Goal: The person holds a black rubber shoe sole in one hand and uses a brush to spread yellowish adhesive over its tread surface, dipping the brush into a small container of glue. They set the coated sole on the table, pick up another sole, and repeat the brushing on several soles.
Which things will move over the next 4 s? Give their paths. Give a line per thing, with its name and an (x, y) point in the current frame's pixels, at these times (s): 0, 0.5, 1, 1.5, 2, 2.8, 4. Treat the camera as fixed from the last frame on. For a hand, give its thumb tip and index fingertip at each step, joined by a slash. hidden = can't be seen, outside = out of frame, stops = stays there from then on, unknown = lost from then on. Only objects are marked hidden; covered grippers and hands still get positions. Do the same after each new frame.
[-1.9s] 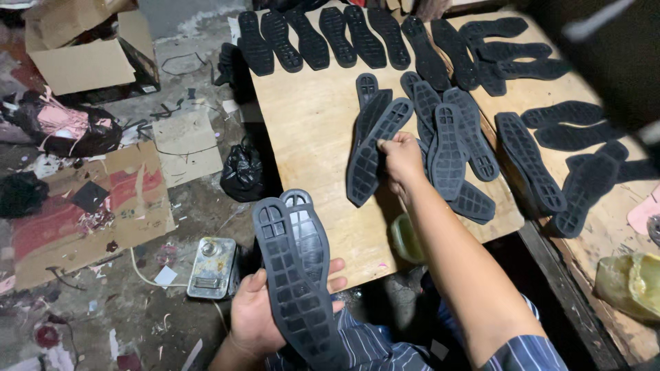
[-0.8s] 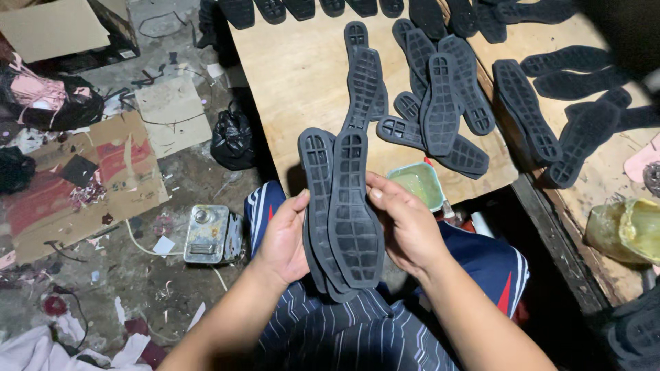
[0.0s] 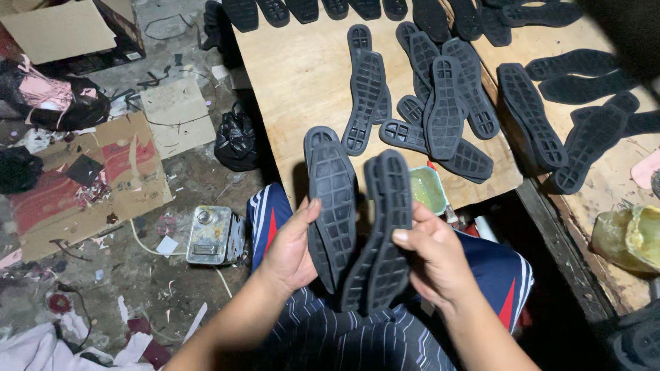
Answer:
black rubber sole: (330, 201) (347, 212) (330, 201) (337, 168) (348, 159) (329, 209) (328, 197)
bunch of black rubber soles: (379, 235) (404, 239) (484, 241) (506, 278) (498, 270) (499, 267) (493, 272)
black rubber sole: (363, 103) (363, 103) (363, 103) (363, 103) (367, 78) (338, 138) hidden
black rubber sole: (360, 43) (360, 43) (360, 43) (360, 43) (360, 43) (360, 43) (369, 71)
left hand: (317, 202)/(342, 187) (334, 205)/(356, 189) (295, 178)/(342, 184) (316, 141)/(344, 145) (355, 131)/(352, 113) (323, 198)/(316, 194) (368, 108)/(349, 83)
right hand: (396, 234)/(387, 204) (408, 224)/(392, 214) (509, 222)/(480, 214) (518, 266)/(513, 257) (504, 264)/(500, 258) (503, 259)/(499, 254) (496, 264)/(492, 257)

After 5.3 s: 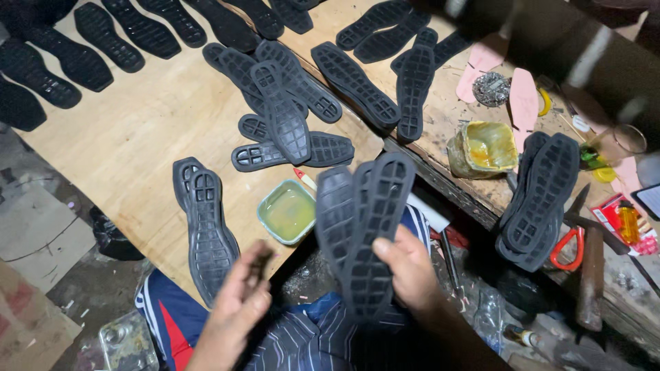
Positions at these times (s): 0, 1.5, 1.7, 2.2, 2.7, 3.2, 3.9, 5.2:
bunch of black rubber soles: (366, 235) (241, 288) (261, 296) (216, 289) (206, 296) (208, 295) (223, 267) (376, 35)
left hand: (267, 290)/(262, 242) (221, 297)/(257, 245) (247, 306)/(288, 257) (197, 312)/(255, 266) (194, 323)/(246, 276) (201, 324)/(242, 284) (191, 270)/(236, 223) (190, 305)/(181, 290)
right hand: (378, 245)/(361, 230) (313, 285)/(309, 233) (316, 251)/(312, 232) (322, 306)/(306, 300) (315, 330)/(298, 310) (316, 326)/(299, 314) (303, 324)/(274, 284) (368, 122)/(386, 78)

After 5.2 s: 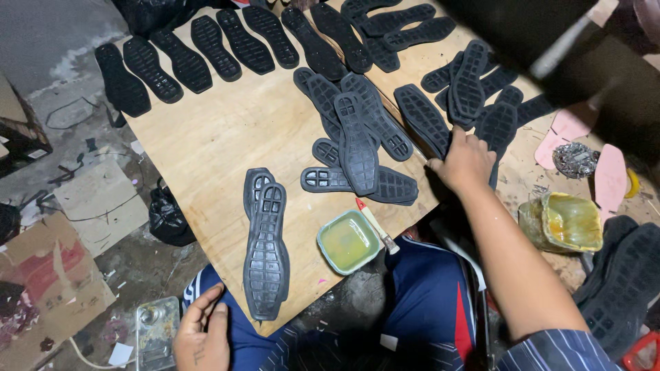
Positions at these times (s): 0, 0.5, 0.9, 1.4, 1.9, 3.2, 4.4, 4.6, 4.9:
pair of black rubber soles: (425, 124) (290, 257) (290, 266) (305, 274) (314, 274) (433, 120) stops
pair of black rubber soles: (356, 143) (356, 143) (356, 143) (356, 143) (356, 143) (357, 140) (275, 292) (261, 307) (330, 298)
left hand: (223, 305)/(218, 288) (250, 280)/(287, 235) (264, 279)/(297, 246) (271, 287)/(306, 262) (297, 299)/(308, 254) (238, 303)/(228, 285) (267, 268)/(286, 249) (245, 282)/(268, 251) (246, 309)/(271, 277)
right hand: (431, 165)/(458, 127) (325, 307)/(331, 254) (327, 333)/(333, 284) (346, 318)/(347, 288) (343, 312)/(348, 274) (356, 169)/(382, 139) (331, 322)/(323, 278) (318, 342)/(304, 295) (373, 299)/(356, 263)

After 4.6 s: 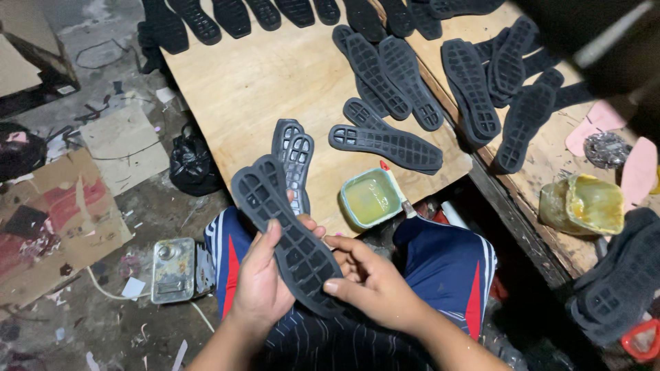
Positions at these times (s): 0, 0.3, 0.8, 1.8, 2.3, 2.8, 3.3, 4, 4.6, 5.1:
pair of black rubber soles: (289, 237) (358, 233) (532, 32) (516, 59) stops
pair of black rubber soles: (387, 144) (387, 144) (387, 144) (383, 135) (311, 286) (279, 244) (302, 219) (280, 203) (287, 181) (278, 171)
left hand: (270, 220)/(293, 196) (268, 245)/(292, 222) (245, 248)/(257, 237) (253, 248)/(263, 238) (275, 245)/(349, 250) (287, 236)/(313, 204) (286, 240)/(298, 216) (296, 223)/(299, 203) (274, 224)/(259, 198) (254, 233)/(225, 211)
right hand: (331, 285)/(322, 243) (390, 250)/(376, 218) (537, 52)/(531, 48) (406, 151)/(417, 133) (367, 264)/(356, 226) (346, 257)/(341, 255) (388, 254)/(386, 230) (369, 201)/(368, 192) (418, 124)/(431, 96) (389, 126)/(410, 106)

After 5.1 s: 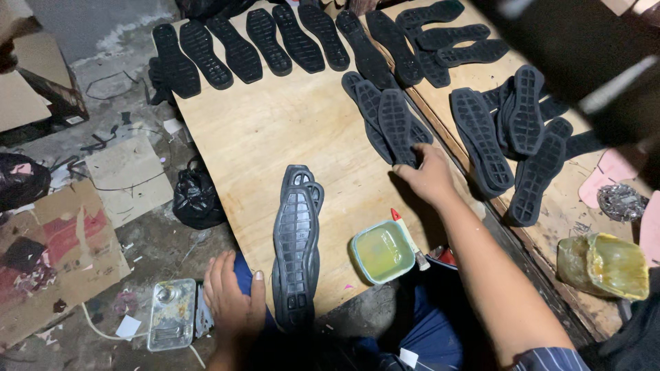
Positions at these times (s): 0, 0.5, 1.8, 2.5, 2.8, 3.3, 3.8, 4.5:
bunch of black rubber soles: (392, 124) (385, 132) (231, 300) (269, 297) (245, 307) (248, 292) (246, 305) (221, 291)
black rubber sole: (419, 129) (419, 129) (401, 113) (377, 145) (302, 265) (303, 255) (304, 227) hidden
black rubber sole: hidden hidden hidden hidden hidden hidden (270, 292) (315, 239)
left hand: (258, 277)/(230, 254) (262, 273)/(235, 248) (224, 319)/(253, 290) (270, 285)/(291, 262) (297, 285)/(312, 245) (277, 268)/(292, 250) (241, 287)/(283, 253) (179, 283)/(259, 255)
right hand: (397, 167)/(417, 147) (378, 159)/(401, 154) (409, 150)/(428, 134) (442, 172)/(424, 184) (357, 342)/(362, 295) (355, 312)/(348, 282) (323, 306)/(319, 273) (326, 233)/(320, 225)

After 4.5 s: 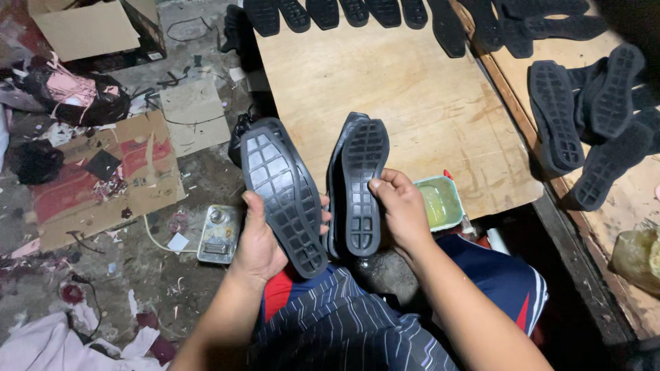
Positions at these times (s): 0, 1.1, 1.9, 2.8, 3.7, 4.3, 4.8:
red-tipped glue brush: (459, 203) (459, 203) (459, 203) (450, 202) (470, 212) (460, 202) (489, 231)
black rubber sole: (363, 185) (352, 173) stops
black rubber sole: hidden (585, 123) (617, 86) stops
black rubber sole: hidden (345, 194) (378, 227) (330, 284) (331, 280) (334, 275) (334, 271)
left hand: (243, 191)/(311, 187) (314, 192)/(369, 201) (351, 211)/(401, 232) (338, 257)/(376, 237) (342, 252)/(366, 232) (334, 260)/(362, 233) (340, 250)/(365, 210)
right hand: (374, 184)/(368, 176) (617, 117)/(604, 114) (501, 183)/(486, 170) (477, 227)/(476, 232) (456, 214)/(455, 203) (448, 205)/(457, 196) (474, 232)/(475, 228)

